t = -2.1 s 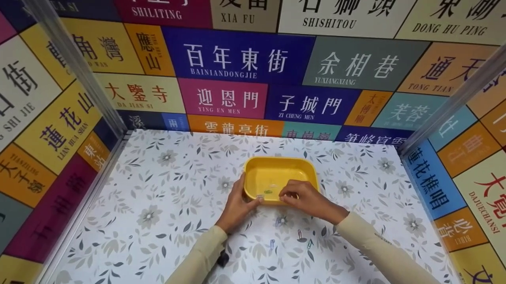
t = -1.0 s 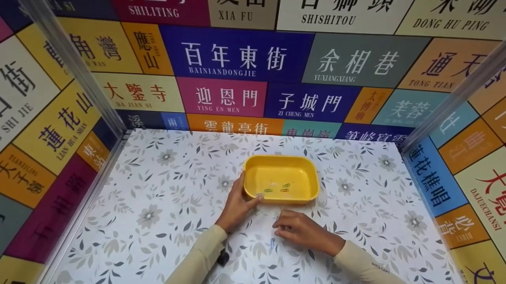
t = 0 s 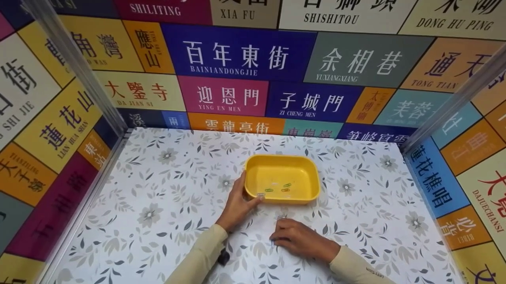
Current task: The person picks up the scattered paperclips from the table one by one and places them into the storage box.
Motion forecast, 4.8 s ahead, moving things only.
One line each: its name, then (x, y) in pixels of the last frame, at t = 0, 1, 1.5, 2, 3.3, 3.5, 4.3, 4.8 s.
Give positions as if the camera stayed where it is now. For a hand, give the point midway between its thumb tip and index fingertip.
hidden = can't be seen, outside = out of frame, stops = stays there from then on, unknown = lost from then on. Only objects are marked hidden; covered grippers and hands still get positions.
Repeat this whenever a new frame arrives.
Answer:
blue paperclip: (273, 243) (275, 240) (280, 233) (283, 227) (289, 201) (289, 196) (286, 186) (284, 184)
right hand: (277, 239) (281, 237) (287, 230) (290, 225) (297, 199) (296, 193) (293, 183) (291, 180)

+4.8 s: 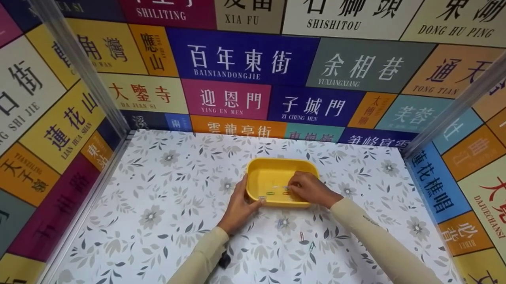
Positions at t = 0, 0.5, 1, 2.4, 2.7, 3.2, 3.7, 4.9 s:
right hand: (292, 184) (288, 183) (289, 184) (296, 205) (297, 215) (302, 227) (306, 234) (310, 233)

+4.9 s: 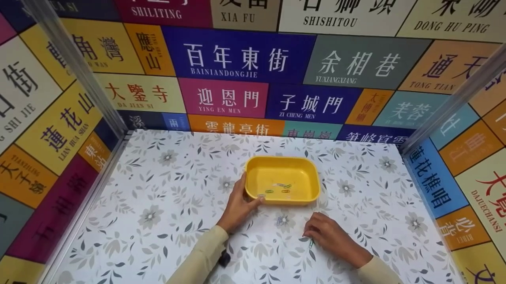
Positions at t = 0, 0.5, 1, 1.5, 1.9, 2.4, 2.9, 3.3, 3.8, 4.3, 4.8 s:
red paperclip: (303, 235) (303, 231) (304, 225) (304, 219) (303, 214) (302, 209) (301, 201) (298, 195) (296, 192) (294, 189) (291, 186)
right hand: (309, 230) (310, 229) (313, 222) (312, 216) (311, 212) (309, 207) (308, 198) (306, 193) (304, 190) (302, 186) (297, 183)

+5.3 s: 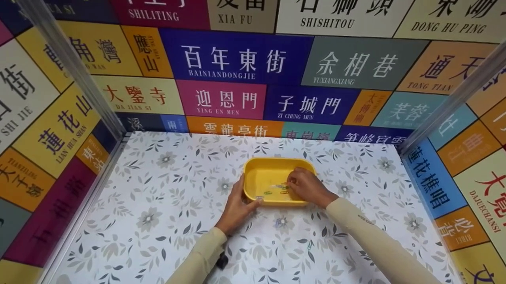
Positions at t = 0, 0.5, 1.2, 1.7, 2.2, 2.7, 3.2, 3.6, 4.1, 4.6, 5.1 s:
right hand: (291, 181) (289, 178) (288, 181) (292, 190) (294, 199) (294, 214) (289, 220) (285, 220) (283, 218) (282, 221) (284, 224)

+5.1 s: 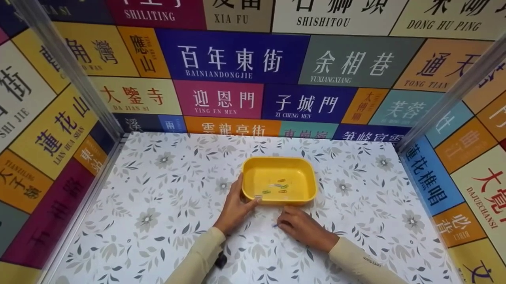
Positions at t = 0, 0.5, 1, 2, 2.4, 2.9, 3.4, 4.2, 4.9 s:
blue paperclip: (276, 225) (279, 228) (282, 223) (284, 203) (284, 197) (281, 194) (279, 194) (275, 197) (275, 198)
right hand: (283, 223) (287, 225) (291, 220) (293, 199) (292, 194) (288, 190) (286, 192) (282, 192) (286, 189)

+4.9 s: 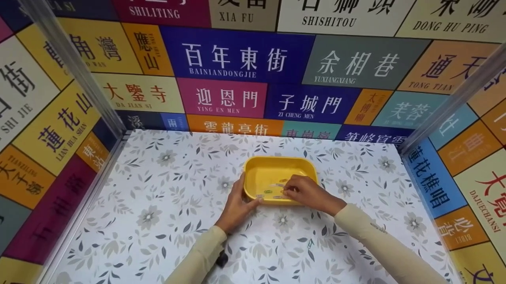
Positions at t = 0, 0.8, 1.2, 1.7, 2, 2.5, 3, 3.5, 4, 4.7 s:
green paperclip: (310, 245) (310, 245) (310, 245) (310, 245) (310, 244) (309, 244) (308, 240) (307, 232) (305, 222) (303, 207)
right hand: (288, 189) (301, 213) (307, 227) (312, 239) (315, 238) (316, 240) (316, 238) (315, 231) (313, 220) (310, 206)

